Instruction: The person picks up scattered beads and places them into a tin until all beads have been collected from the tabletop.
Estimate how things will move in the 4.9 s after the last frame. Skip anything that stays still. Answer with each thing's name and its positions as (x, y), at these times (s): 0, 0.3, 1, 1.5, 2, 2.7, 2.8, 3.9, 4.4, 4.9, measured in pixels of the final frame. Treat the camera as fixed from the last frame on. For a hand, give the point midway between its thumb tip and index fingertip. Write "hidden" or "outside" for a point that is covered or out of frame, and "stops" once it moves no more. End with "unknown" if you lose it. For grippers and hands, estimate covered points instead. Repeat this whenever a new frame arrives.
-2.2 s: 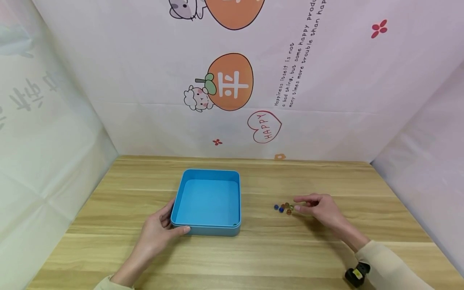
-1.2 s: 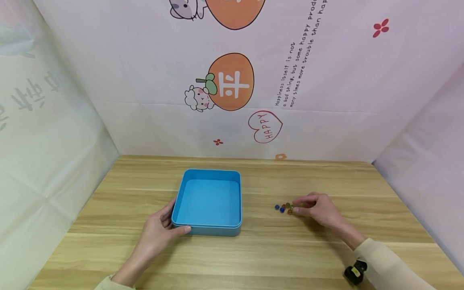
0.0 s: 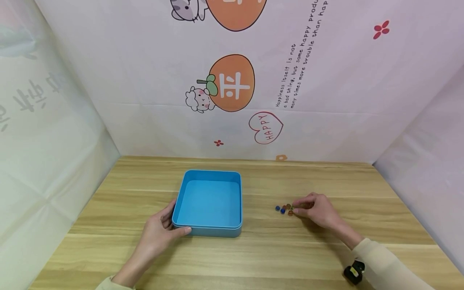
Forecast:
clear green glass bead: (293, 208) (293, 208) (295, 206) (297, 202) (297, 200) (290, 193) (288, 193) (264, 181) (255, 177) (245, 175)
right hand: (297, 210) (299, 210) (301, 205) (302, 203) (302, 200) (295, 194) (293, 193) (271, 182) (260, 179) (250, 176)

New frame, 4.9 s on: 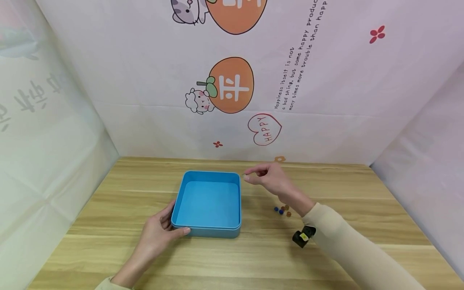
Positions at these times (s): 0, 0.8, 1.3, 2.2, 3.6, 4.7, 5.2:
clear green glass bead: (244, 176) (224, 177) (215, 181) (203, 189) (202, 194) (236, 224) (236, 224)
right hand: (249, 177) (230, 178) (220, 182) (210, 189) (208, 191) (266, 190) (289, 199)

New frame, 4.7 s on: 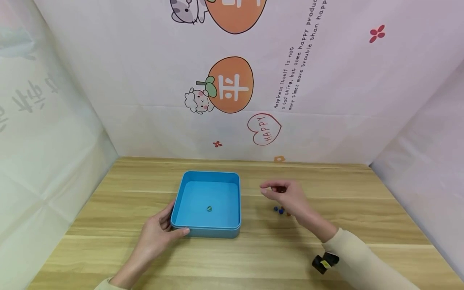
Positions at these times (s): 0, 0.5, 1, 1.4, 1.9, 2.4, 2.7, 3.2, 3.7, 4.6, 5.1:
right hand: (266, 190) (288, 199) (296, 205) (300, 208) (298, 211) (295, 212) (295, 213) (294, 214) stops

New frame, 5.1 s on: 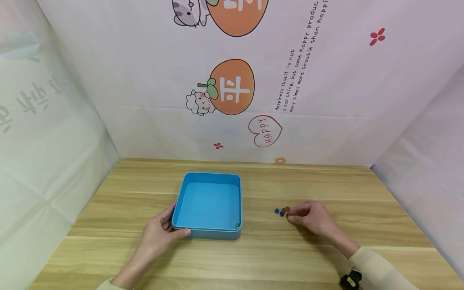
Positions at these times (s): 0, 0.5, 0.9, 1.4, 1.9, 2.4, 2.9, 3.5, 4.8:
amber glass bead: (288, 215) (288, 215) (289, 212) (290, 210) (290, 208) (292, 207) (291, 204) (287, 201) (263, 192)
right hand: (293, 217) (293, 217) (296, 213) (296, 210) (296, 209) (298, 208) (296, 206) (292, 202) (269, 193)

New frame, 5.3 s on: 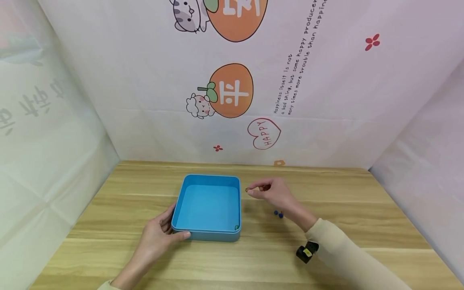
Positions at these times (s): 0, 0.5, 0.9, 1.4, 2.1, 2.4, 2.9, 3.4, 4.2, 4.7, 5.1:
amber glass bead: (246, 190) (237, 186) (227, 184) (213, 188) (203, 194) (203, 196) (209, 206) stops
right hand: (253, 191) (242, 188) (232, 186) (218, 189) (208, 195) (208, 197) (208, 193) (227, 184) (269, 188) (280, 195) (287, 198)

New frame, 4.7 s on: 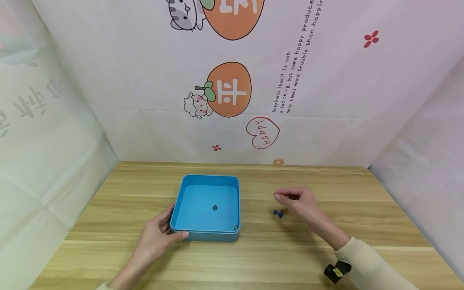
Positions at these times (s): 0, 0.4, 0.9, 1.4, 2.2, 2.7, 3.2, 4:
right hand: (279, 194) (286, 198) (292, 198) (295, 199) (292, 204) (291, 207) stops

